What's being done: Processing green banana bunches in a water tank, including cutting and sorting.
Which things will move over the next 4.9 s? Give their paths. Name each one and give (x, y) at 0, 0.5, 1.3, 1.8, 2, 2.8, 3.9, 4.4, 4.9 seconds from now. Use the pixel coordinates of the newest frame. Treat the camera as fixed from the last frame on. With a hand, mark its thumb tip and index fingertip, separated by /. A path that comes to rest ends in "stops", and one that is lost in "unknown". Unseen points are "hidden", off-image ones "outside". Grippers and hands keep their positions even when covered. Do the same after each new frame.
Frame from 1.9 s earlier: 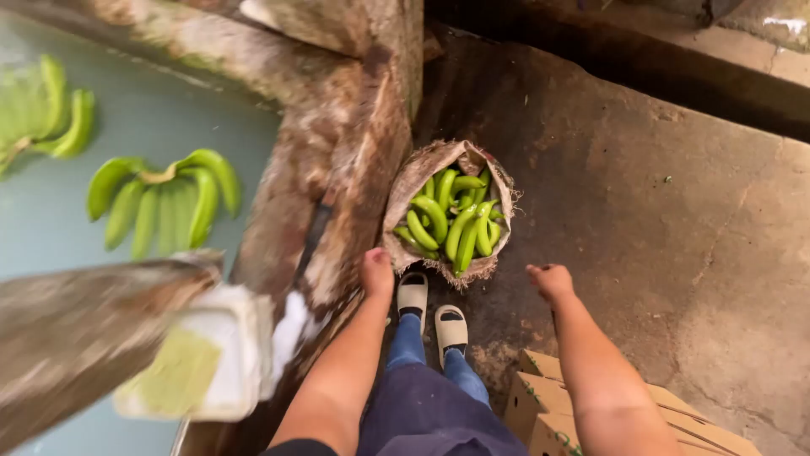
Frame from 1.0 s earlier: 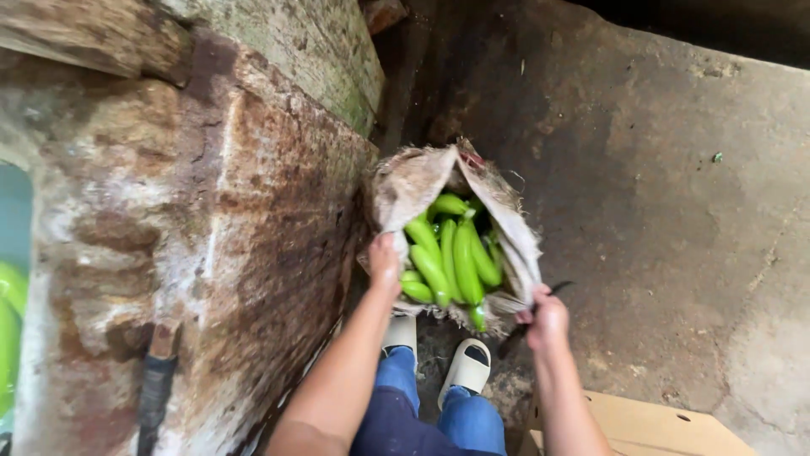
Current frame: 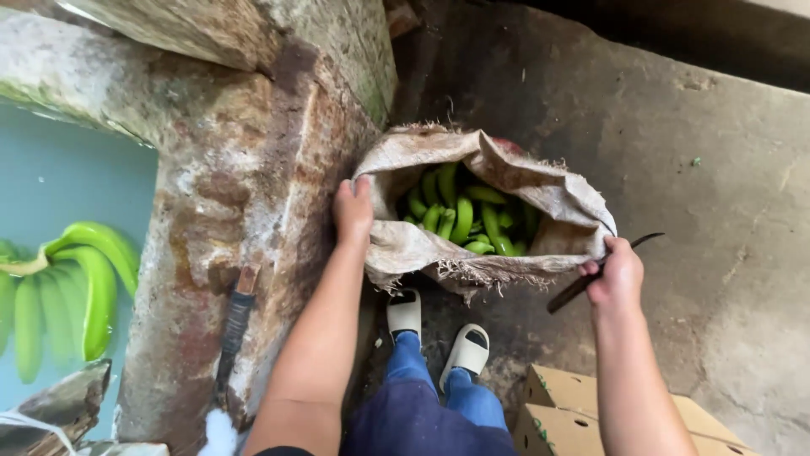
woven sack of green bananas: (483, 209) (473, 229) outside stops
curved black knife: (597, 275) (606, 262) hidden hidden hidden outside hidden (278, 351) (291, 374)
green banana bunch: (63, 294) (63, 294) (63, 294) (63, 294) (63, 294) (63, 294) hidden outside outside
left hand: (366, 174)/(365, 183) (458, 289)/(453, 236) outside outside outside outside outside outside outside
right hand: (609, 238)/(604, 243) (583, 261)/(601, 239) (510, 375)/(508, 356) (554, 430)/(552, 422) (546, 428)/(546, 420) outside unknown

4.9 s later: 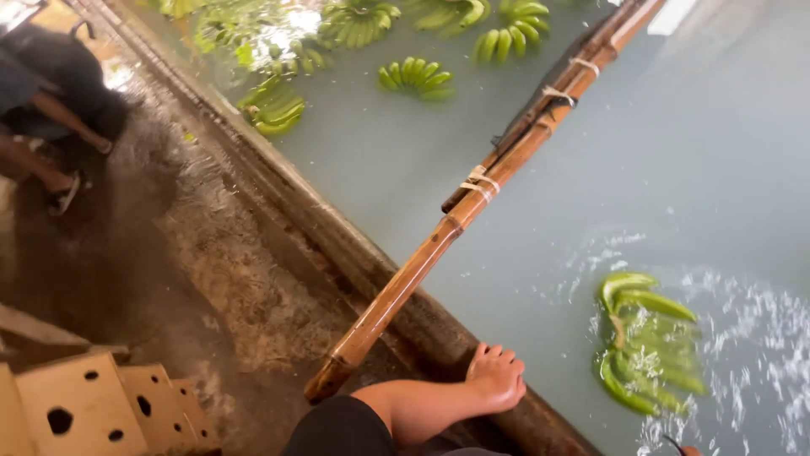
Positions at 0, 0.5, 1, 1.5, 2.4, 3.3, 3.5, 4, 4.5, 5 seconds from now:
curved black knife: (676, 445) outside outside outside (628, 366) outside outside (652, 315) (632, 388) (585, 362)
green banana bunch: (648, 342) (648, 342) (639, 320) (618, 313) (603, 298) (578, 296) (590, 304) (616, 317) (597, 308) (588, 297)
left hand: (519, 381)/(513, 377) (550, 362)/(584, 331) (569, 322)/(563, 305) (523, 274)/(545, 293) (522, 267)/(542, 280) (516, 270)/(526, 279) (526, 270)/(542, 282) (569, 272)/(576, 300) (572, 288)/(561, 295) (560, 316)/(566, 303)
right hand: (666, 441)/(672, 428) outside outside outside (626, 321)/(619, 337) outside outside (624, 304)/(645, 316) (639, 342)/(639, 352) (590, 347)/(597, 331)

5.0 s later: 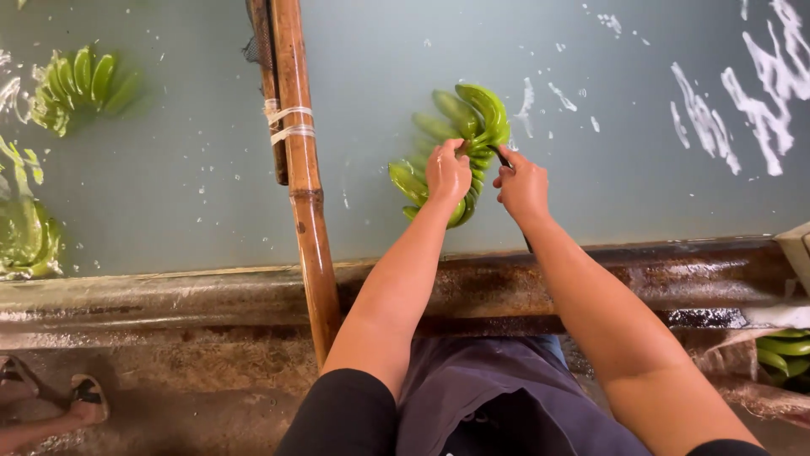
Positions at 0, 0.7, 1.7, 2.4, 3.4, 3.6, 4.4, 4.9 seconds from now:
curved black knife: (513, 184) (515, 137) (672, 222) outside (685, 27) (775, 64) (633, 126) (650, 197)
green banana bunch: (456, 149) (444, 134) (420, 161) (331, 182) (195, 143) stops
green banana bunch: hidden hidden hidden hidden outside outside (677, 60) (579, 109)
single green banana: hidden hidden (635, 159) outside hidden hidden hidden hidden
left hand: (465, 158)/(460, 142) (454, 161)/(456, 141) (378, 170)/(399, 158) (312, 202)/(316, 209) (400, 249)/(393, 249) (404, 252)/(399, 254) (438, 258)/(431, 262) (455, 213)/(450, 212)
right hand: (505, 168)/(500, 146) (519, 144)/(507, 131) (640, 167)/(664, 159) outside (667, 46)/(686, 34) (735, 58)/(776, 32) (604, 127)/(615, 117) (614, 192)/(618, 164)

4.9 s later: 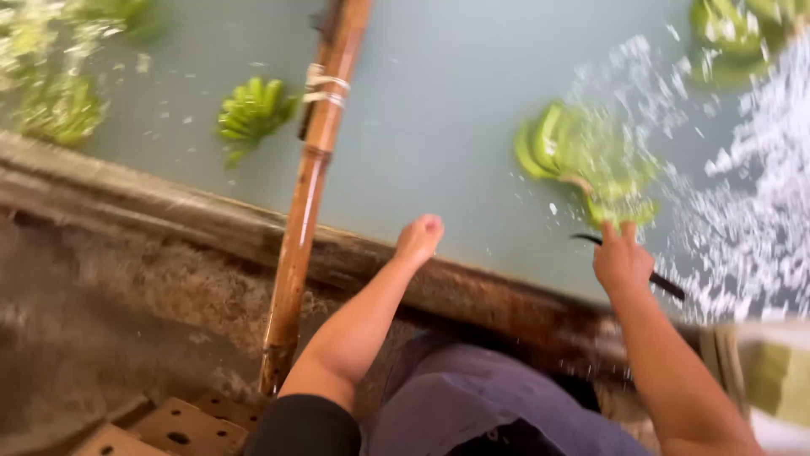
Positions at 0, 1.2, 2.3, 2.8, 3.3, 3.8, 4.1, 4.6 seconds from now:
curved black knife: (626, 263) (601, 280) (606, 268) (611, 272) (591, 238) (559, 132) (524, 107) (664, 148)
green banana bunch: (585, 162) (487, 168) (464, 147) (507, 147) (484, 175) (490, 166) (491, 164) (498, 174)
left hand: (442, 225)/(438, 223) (429, 151)/(456, 158) (409, 149)/(425, 157) (526, 195)/(511, 175) (470, 185)/(472, 198) (486, 189)/(473, 176) (488, 189)/(477, 175) (473, 190)/(478, 177)
right hand: (596, 249)/(606, 224) (606, 285)/(612, 276) (614, 270)/(617, 268) (616, 277)/(623, 270) (586, 243)/(596, 248) (491, 129)/(538, 94) (493, 127)/(524, 113) (639, 111)/(632, 111)

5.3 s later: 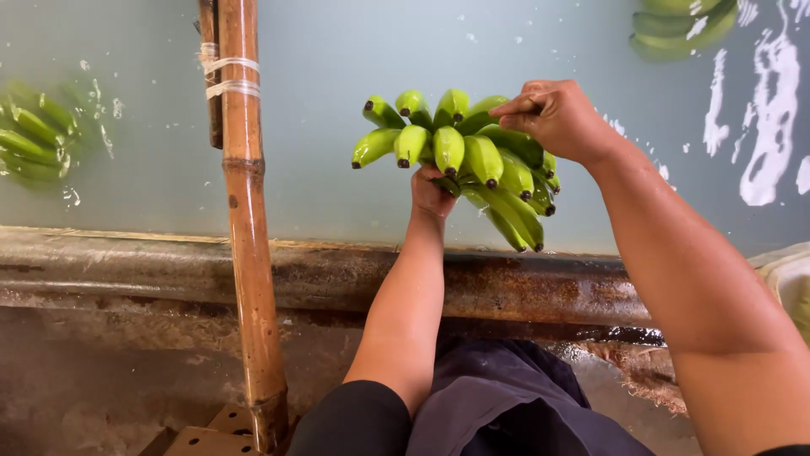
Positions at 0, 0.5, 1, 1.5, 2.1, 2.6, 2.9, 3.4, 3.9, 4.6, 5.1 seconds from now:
curved black knife: (538, 109) (483, 131) (586, 47) (724, 179) (643, 110) (587, 137) (605, 161) (622, 196) (621, 203) (570, 158) (583, 143)
green banana bunch: (462, 155) (431, 157) (456, 135) (337, 130) (235, 57) stops
green banana bunch: (683, 28) (683, 28) (683, 28) (683, 28) (683, 28) (627, 30) (563, 72) (512, 114) (466, 162) (472, 140) (468, 128)
left hand: (440, 170)/(448, 144) (442, 169)/(446, 150) (444, 154)/(440, 155) (317, 166)/(331, 163) (428, 237)/(416, 214) (434, 235)/(429, 224) (458, 176)/(448, 162) (542, 150)/(533, 122) (416, 140)/(442, 141) (421, 140)/(437, 127) (424, 127)/(452, 114)
right hand: (501, 122)/(494, 113) (424, 154)/(431, 121) (588, 58)/(574, 51) (762, 122)/(768, 137) (645, 65)/(654, 72) (574, 101)/(588, 97) (593, 131)/(599, 127) (620, 160)/(617, 165) (620, 176)/(618, 172) (554, 139)/(537, 138) (545, 155)/(575, 101)

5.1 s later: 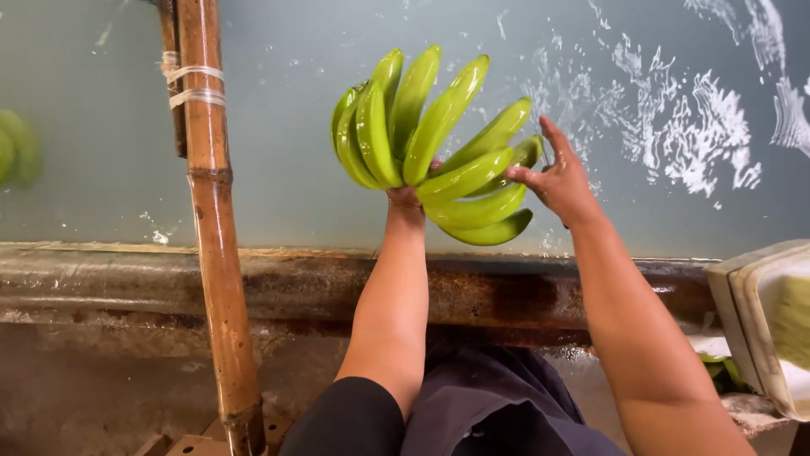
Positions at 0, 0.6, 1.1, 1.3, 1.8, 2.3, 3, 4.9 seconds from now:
curved black knife: (547, 165) (555, 158) (620, 209) (574, 173) (528, 134) (566, 184) (585, 197) hidden
green banana bunch: (433, 146) (433, 147) (454, 143) (469, 142) (469, 171) (477, 160) (424, 138) (99, 214)
left hand: (385, 148)/(414, 134) (395, 137)/(417, 132) (397, 126)/(412, 126) (426, 118)/(425, 136) (442, 118)/(433, 142) (446, 116)/(439, 143) (439, 173)/(431, 177) (360, 276)/(351, 266)
right hand: (509, 176)/(538, 121) (543, 133)/(548, 122) (599, 157)/(592, 155) (570, 139)/(555, 141) (497, 165)/(508, 125) (531, 168)/(534, 160) (583, 160)/(574, 167) unknown

